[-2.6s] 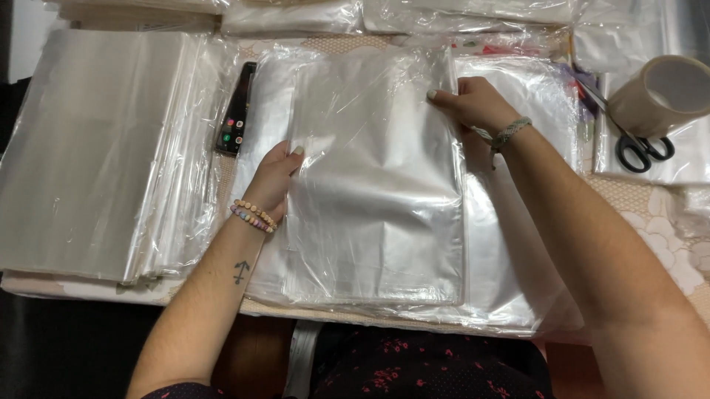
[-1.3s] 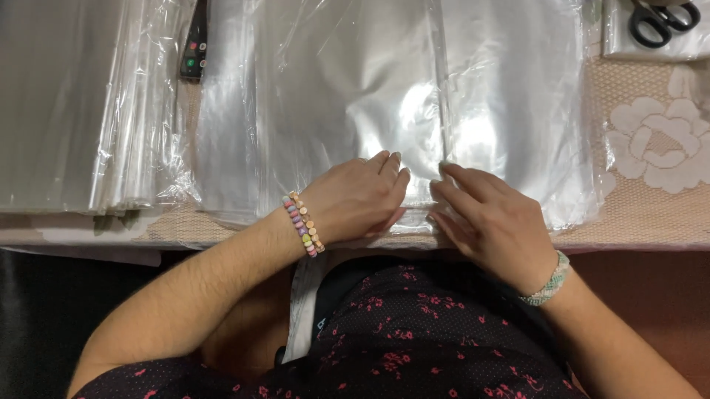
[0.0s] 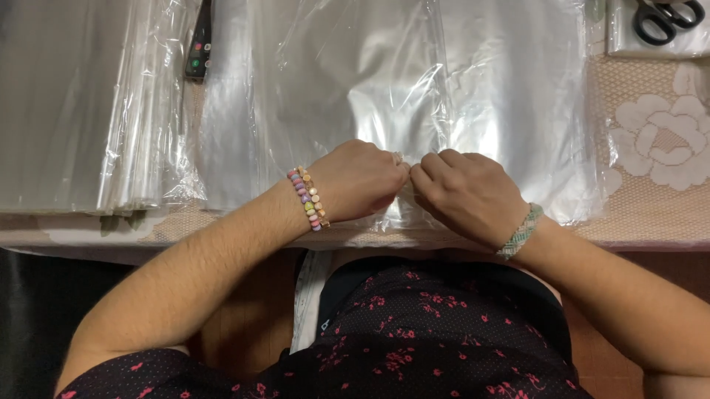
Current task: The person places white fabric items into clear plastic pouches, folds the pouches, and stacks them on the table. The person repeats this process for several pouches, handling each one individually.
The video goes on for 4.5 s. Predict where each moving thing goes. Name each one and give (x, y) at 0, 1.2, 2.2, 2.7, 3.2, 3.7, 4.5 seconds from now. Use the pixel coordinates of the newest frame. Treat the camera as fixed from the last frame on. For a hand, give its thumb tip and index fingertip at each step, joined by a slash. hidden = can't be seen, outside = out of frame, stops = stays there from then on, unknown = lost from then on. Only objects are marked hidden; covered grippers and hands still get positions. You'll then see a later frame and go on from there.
folded bundle of smooth clear plastic bags: (349, 78) (339, 75) (449, 78) (444, 85) (441, 89) (427, 82) (392, 72)
left hand: (388, 191)/(388, 183) (293, 51)/(304, 68) (423, 225)/(450, 174) (444, 218)/(450, 164) (422, 204)/(448, 178) (390, 180)/(388, 164) (277, 183)/(290, 134)
right hand: (422, 186)/(432, 179) (354, 133)/(365, 83) (622, 160)/(618, 162) (621, 175)/(641, 155) (605, 174)/(647, 145) (598, 171)/(629, 144) (585, 155)/(648, 117)

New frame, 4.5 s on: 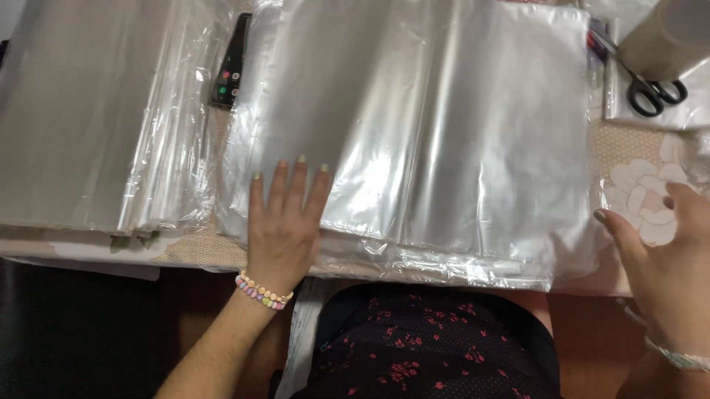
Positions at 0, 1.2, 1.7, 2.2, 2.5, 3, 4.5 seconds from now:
folded bundle of smooth clear plastic bags: (422, 122) (431, 116) (421, 122) (408, 125) (414, 122) stops
left hand: (300, 214)/(321, 171) (245, 137)/(255, 115) (254, 135)/(257, 116) (271, 136)/(255, 110) (271, 132)/(254, 103) (360, 143)/(359, 112) (417, 109)/(423, 99)
right hand: (594, 214)/(651, 186) (320, 206)/(311, 174) (311, 226)/(295, 195) (391, 200)/(393, 144) (446, 192)/(450, 147) (466, 190)/(474, 137) (461, 193)/(445, 172)

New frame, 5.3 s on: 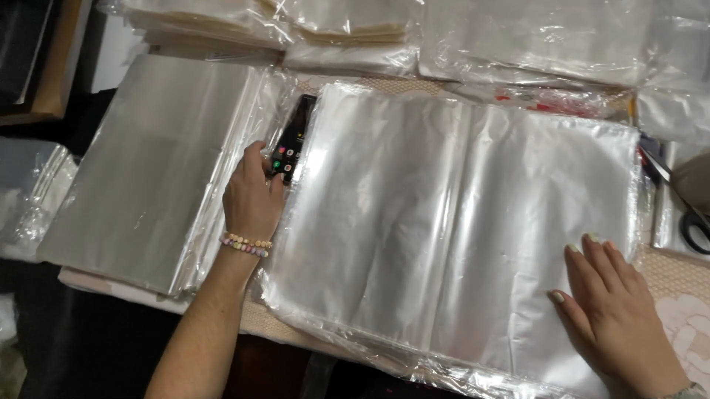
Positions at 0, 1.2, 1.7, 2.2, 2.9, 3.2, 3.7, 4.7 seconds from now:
black smartphone: (292, 139) (232, 112) (168, 146) stops
folded bundle of creased clear plastic bags: (532, 39) (532, 39) (532, 39) (532, 39) (532, 39) (532, 39) (532, 39) (582, 30)
thin crinkled clear plastic wrapper: hidden hidden hidden (549, 60) (549, 60) (539, 69) (561, 59) (593, 49)
left hand: (281, 181)/(267, 146) (241, 173)/(177, 111) (231, 158)/(176, 115) (473, 112)/(470, 108) (479, 116)/(466, 113) (471, 95)/(471, 98) (519, 88)/(529, 89) (477, 28)/(483, 24)
right hand: (557, 300)/(570, 251) (560, 295)/(572, 250) (554, 270)/(568, 225) (483, 116)/(484, 103) (476, 130)/(491, 117) (548, 93)/(549, 89) (578, 65)/(572, 68) (566, 42)/(618, 27)

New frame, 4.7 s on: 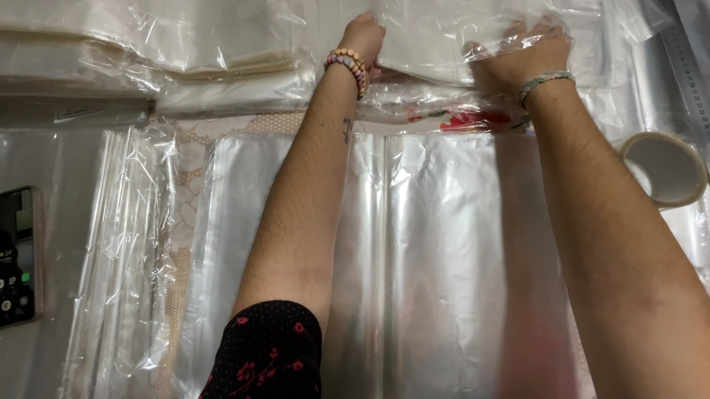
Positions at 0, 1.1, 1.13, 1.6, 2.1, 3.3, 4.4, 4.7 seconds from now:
folded bundle of creased clear plastic bags: (483, 33) (506, 46) (509, 42) (538, 40) (384, 265) (349, 290) (376, 291) (384, 294)
thin crinkled clear plastic wrapper: (499, 44) (473, 105) (476, 104) (497, 90) (488, 52) (489, 49) (531, 148) (531, 148)
left hand: (378, 33)/(384, 27) (433, 40)/(423, 40) (431, 38)/(424, 35) (431, 20)/(440, 13) (281, 322)/(283, 285) (273, 350)/(271, 303) (305, 290)/(314, 257) (322, 305)/(325, 267)
right hand: (469, 47)/(519, 22) (451, 86)/(445, 90) (443, 97)/(439, 99) (474, 58)/(479, 57) (471, 51)/(478, 46) (523, 24)/(529, 24) (443, 277)/(452, 276) (453, 279)/(462, 263)

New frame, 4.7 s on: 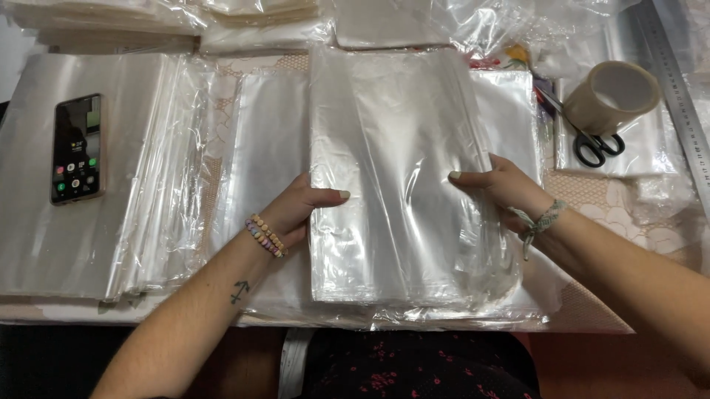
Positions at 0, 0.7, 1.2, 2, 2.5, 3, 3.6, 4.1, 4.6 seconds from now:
folded bundle of creased clear plastic bags: (399, 180) (451, 172) (416, 173) (411, 176) (401, 176) (403, 174) (414, 178) (443, 189) (451, 180)
left hand: (344, 199)/(347, 176) (372, 183)/(351, 145) (346, 174)/(349, 167) (315, 175)/(332, 167) (307, 175)/(324, 168) (304, 191)/(318, 190) (336, 236)/(349, 212) (364, 153)/(362, 126) (472, 165)/(459, 149)
right hand: (457, 180)/(466, 175) (507, 175)/(516, 178) (467, 167)/(474, 158) (483, 150)/(473, 149) (480, 141)/(463, 149) (479, 158)/(468, 165) (476, 184)/(466, 180) (521, 174)/(507, 171) (526, 164)/(531, 161)

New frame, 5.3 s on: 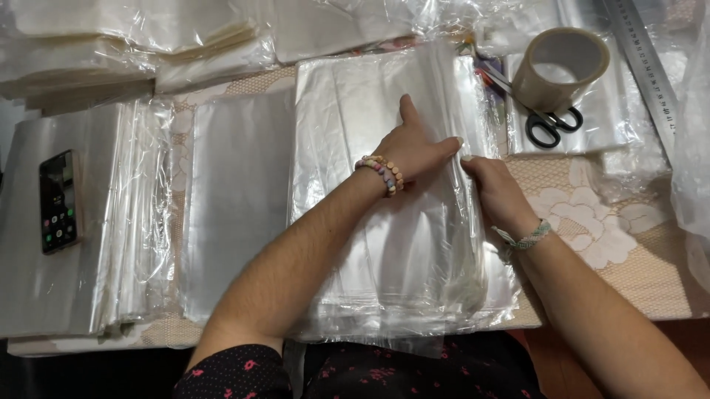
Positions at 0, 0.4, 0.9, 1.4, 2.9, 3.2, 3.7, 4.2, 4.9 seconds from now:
folded bundle of creased clear plastic bags: (388, 194) (385, 195) (354, 185) (326, 203) (337, 196) (365, 187) (337, 195) (334, 194) (340, 191)
left hand: (476, 147)/(408, 102) (451, 159)/(414, 98) (248, 171)/(248, 102) (161, 200)/(153, 155) (456, 140)/(444, 146) (294, 137)/(300, 123) (184, 177)/(177, 168) (324, 233)/(309, 218) (344, 132)/(332, 94)
right hand: (464, 163)/(456, 170) (457, 167)/(452, 183) (447, 176)/(454, 177) (473, 174)/(498, 180) (473, 167)/(468, 161) (472, 177)/(472, 164) (475, 174)/(487, 175) (475, 176)/(484, 181) (470, 176)/(477, 178)

